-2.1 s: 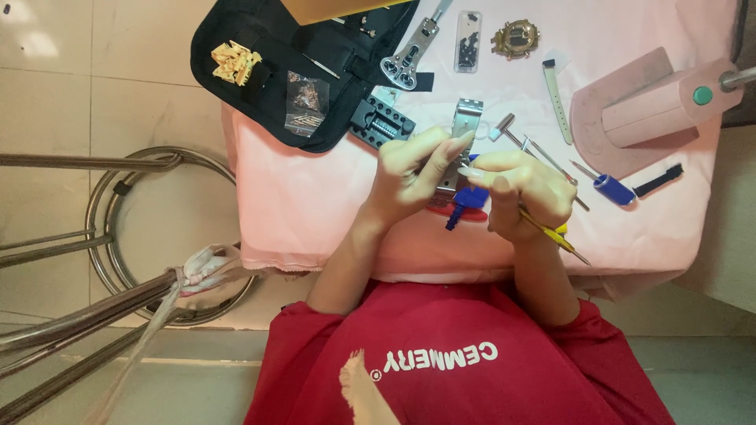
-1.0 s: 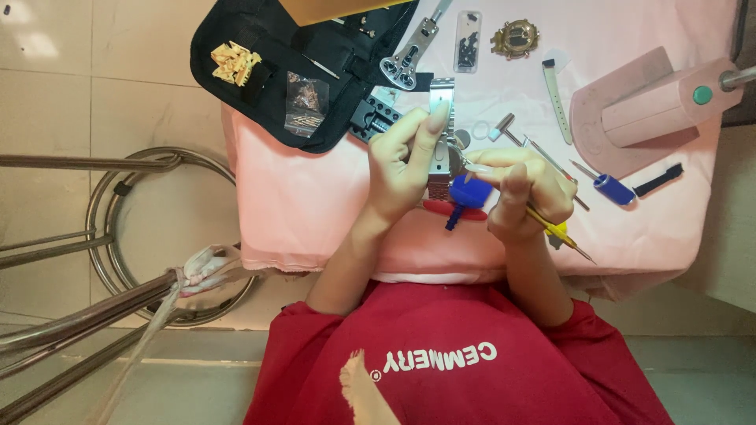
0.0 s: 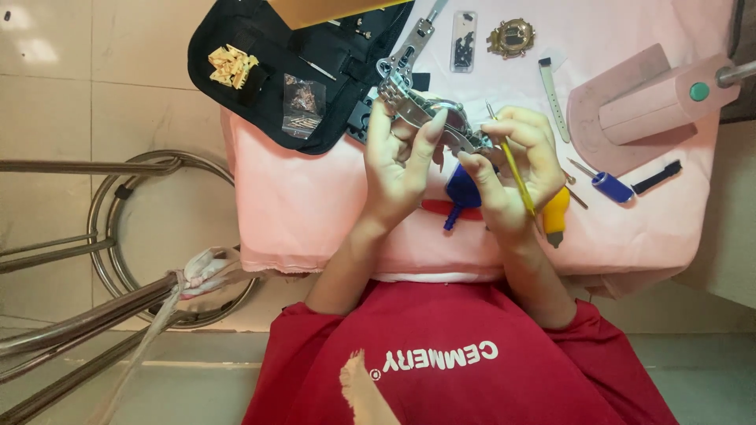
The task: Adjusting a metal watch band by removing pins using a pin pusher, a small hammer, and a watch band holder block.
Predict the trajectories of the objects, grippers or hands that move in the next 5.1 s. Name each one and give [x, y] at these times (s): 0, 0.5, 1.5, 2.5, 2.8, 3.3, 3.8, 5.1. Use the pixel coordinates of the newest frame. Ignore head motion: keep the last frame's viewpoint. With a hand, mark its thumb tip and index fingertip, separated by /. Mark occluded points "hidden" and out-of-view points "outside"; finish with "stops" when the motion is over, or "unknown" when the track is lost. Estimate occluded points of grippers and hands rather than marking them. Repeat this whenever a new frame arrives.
silver metal wristwatch: [435, 118] [449, 147] [426, 161] [407, 163] [407, 163] [405, 163] [404, 164] [402, 171]
thin yellow spring bar tool: [515, 171] [525, 174] [494, 234] [439, 221] [437, 221] [439, 223] [446, 229] [451, 230]
left hand: [435, 119]/[423, 97] [452, 173]/[442, 138] [402, 142]/[447, 144] [387, 149]/[416, 152] [390, 144]/[417, 151] [389, 148]/[416, 151] [385, 151]/[417, 149] [433, 168]/[425, 152]
right hand: [466, 144]/[491, 123] [492, 144]/[507, 127] [484, 191]/[459, 187] [416, 212]/[419, 204] [415, 210]/[419, 202] [412, 210]/[416, 203] [423, 207]/[427, 203] [439, 189]/[440, 212]

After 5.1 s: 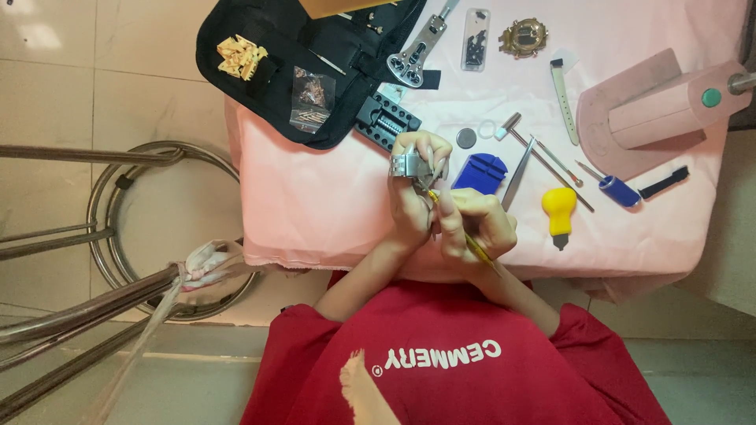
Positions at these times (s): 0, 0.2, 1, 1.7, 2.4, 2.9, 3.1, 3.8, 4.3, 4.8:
silver metal wristwatch: [412, 169] [414, 169] [419, 171] [426, 160] [412, 164] [406, 169] stops
thin yellow spring bar tool: [461, 230] [462, 230] [474, 231] [490, 215] [581, 183] [508, 124] [505, 124] [555, 163] [565, 171] [566, 177]
small round metal disc: [467, 138] [467, 138] [467, 138] [467, 138] [467, 138] [467, 138] [472, 138] [495, 174] [502, 186] [501, 191]
left hand: [445, 167]/[436, 150] [431, 161]/[435, 147] [401, 160]/[430, 151] [405, 136]/[439, 138] [429, 130]/[431, 158] [430, 149]/[427, 161] stops
right hand: [449, 188]/[449, 211] [449, 190]/[451, 213] [451, 187]/[448, 210] [478, 176]/[475, 197] [606, 172]/[584, 135] [464, 149]/[467, 118] [463, 145]/[472, 126] [474, 176]/[494, 174] [486, 179]/[506, 186] [496, 191]/[513, 192]

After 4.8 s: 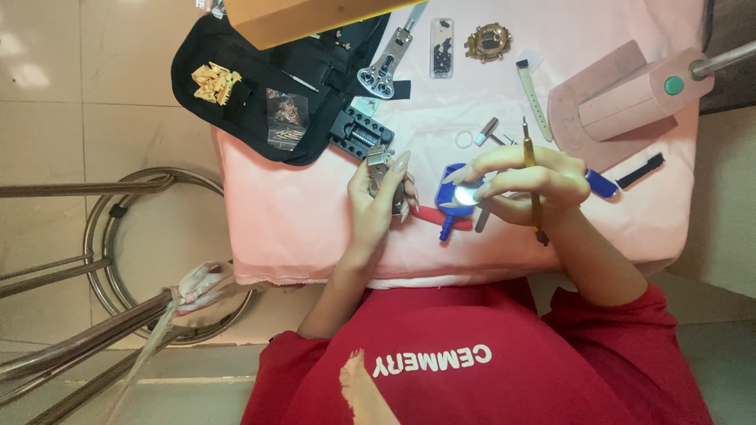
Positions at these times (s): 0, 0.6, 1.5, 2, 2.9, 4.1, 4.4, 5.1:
silver metal wristwatch: [383, 177] [385, 179] [390, 190] [389, 190] [390, 195] stops
thin yellow spring bar tool: [530, 175] [533, 182] [532, 184] [522, 165] [527, 157] [504, 143] [489, 141] [512, 169]
small round metal disc: [467, 194] [463, 196] [462, 193] [463, 175] [462, 162] [454, 133] [454, 129] [461, 125]
left hand: [404, 158]/[404, 170] [402, 157]/[403, 172] [380, 152]/[401, 173] [377, 153]/[401, 173] [373, 154]/[403, 186] [361, 155]/[403, 190] [360, 156]/[401, 191] [365, 159]/[405, 205]
right hand: [466, 193]/[480, 193] [468, 195]/[482, 189] [470, 194]/[485, 188] [452, 178]/[470, 164] [454, 164]/[478, 153] [454, 134]/[458, 131] [455, 131]/[452, 125] [510, 178]/[466, 114]

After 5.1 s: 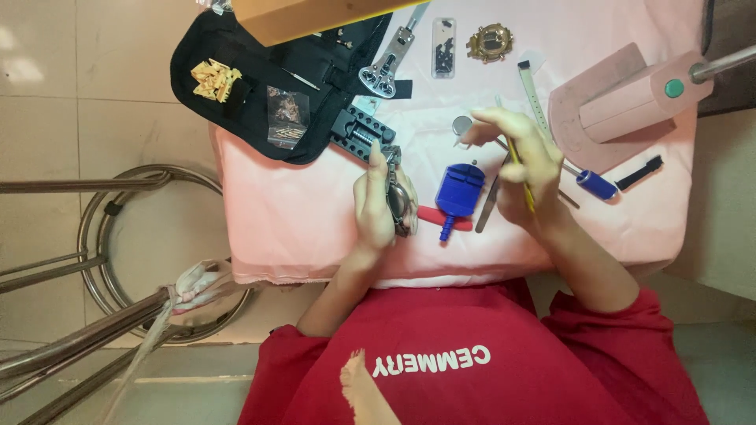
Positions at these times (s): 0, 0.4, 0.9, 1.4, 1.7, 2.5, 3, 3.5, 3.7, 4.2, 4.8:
silver metal wristwatch: [397, 198] [411, 207] [403, 187] [412, 115] [412, 116] [402, 130] [406, 133] [406, 135] [406, 135] [415, 130] [426, 121]
thin yellow spring bar tool: [519, 169] [478, 261] [514, 182] [482, 229] stops
red-handled pry knife: [435, 214] [435, 214] [435, 214] [435, 214] [426, 213] [476, 168] [445, 171] [445, 172] [444, 171] [451, 162] [457, 149]
left hand: [370, 157]/[409, 204] [377, 163]/[426, 205] [375, 143]/[419, 197] [402, 56]/[415, 125] [400, 57]/[415, 130] [379, 69]/[409, 149] [385, 84]/[413, 141] [385, 88]/[407, 139] [388, 88]/[404, 136] [408, 95]/[419, 128] [430, 97]/[432, 128]
right hand: [517, 179]/[472, 113] [431, 234]/[448, 224] [490, 167]/[492, 159] [544, 149]/[545, 147] [412, 225]/[429, 203] [463, 173]/[467, 156] [431, 166]/[433, 130] [429, 167]/[431, 133] [430, 166]/[433, 135] [441, 160]/[428, 134] [455, 149]/[435, 128]

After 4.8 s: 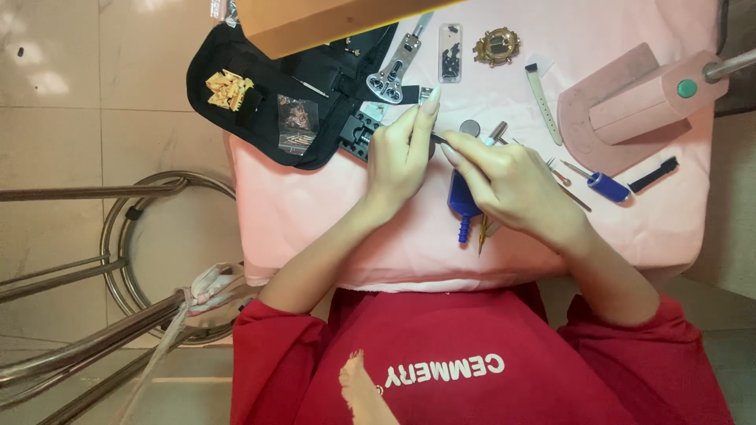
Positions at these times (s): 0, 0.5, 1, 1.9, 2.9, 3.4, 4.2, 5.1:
silver metal wristwatch: [428, 128] [429, 130] [420, 133] [418, 132] [397, 127] [392, 127] [393, 128] [400, 124]
red-handled pry knife: [458, 155] [463, 148] [452, 161] [445, 158] [423, 161] [415, 162] [414, 161] [431, 159]
left hand: [430, 105]/[434, 135] [429, 100]/[436, 137] [411, 94]/[424, 132] [403, 98]/[424, 104] [370, 85]/[386, 65] [362, 78]/[384, 110] [364, 82]/[368, 55] [381, 96]/[390, 70]
right hand: [458, 154]/[438, 134] [459, 148]/[436, 133] [445, 154]/[429, 131] [439, 152]/[426, 122] [420, 155]/[411, 119] [416, 160]/[408, 120] [415, 158]/[407, 121] [425, 154]/[409, 123]

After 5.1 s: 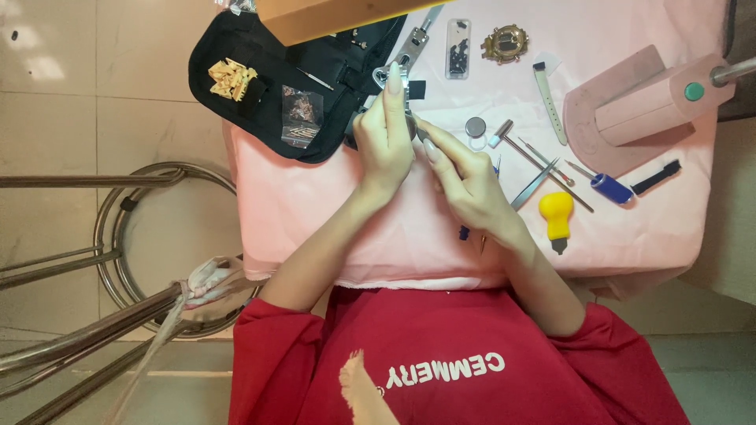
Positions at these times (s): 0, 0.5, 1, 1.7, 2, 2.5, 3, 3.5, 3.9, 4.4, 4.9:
silver metal wristwatch: [408, 120] [405, 131] [404, 132] [418, 120] [417, 120] [416, 118] [419, 120] [420, 120] [422, 118] [428, 116] [428, 115]
red-handled pry knife: [439, 157] [442, 168] [436, 171] [451, 153] [449, 153] [455, 144] [454, 144] [452, 133] [451, 129] stops
left hand: [390, 91]/[399, 65] [378, 83]/[404, 67] [378, 81]/[398, 113] [405, 96]/[420, 75] [408, 93]/[426, 92] [408, 86]/[417, 127] [412, 89]/[415, 132] [412, 88]/[420, 130] [412, 89]/[438, 84] [418, 96]/[438, 90] [420, 94]/[430, 122]
right hand: [433, 151]/[417, 120] [436, 164]/[423, 125] [431, 166]/[421, 126] [446, 156]/[424, 130] [444, 153]/[421, 131] [449, 144]/[425, 123] [444, 143]/[422, 125] [442, 132]/[441, 153] [442, 129]/[439, 148] [431, 131]/[460, 148] [435, 128]/[452, 144]

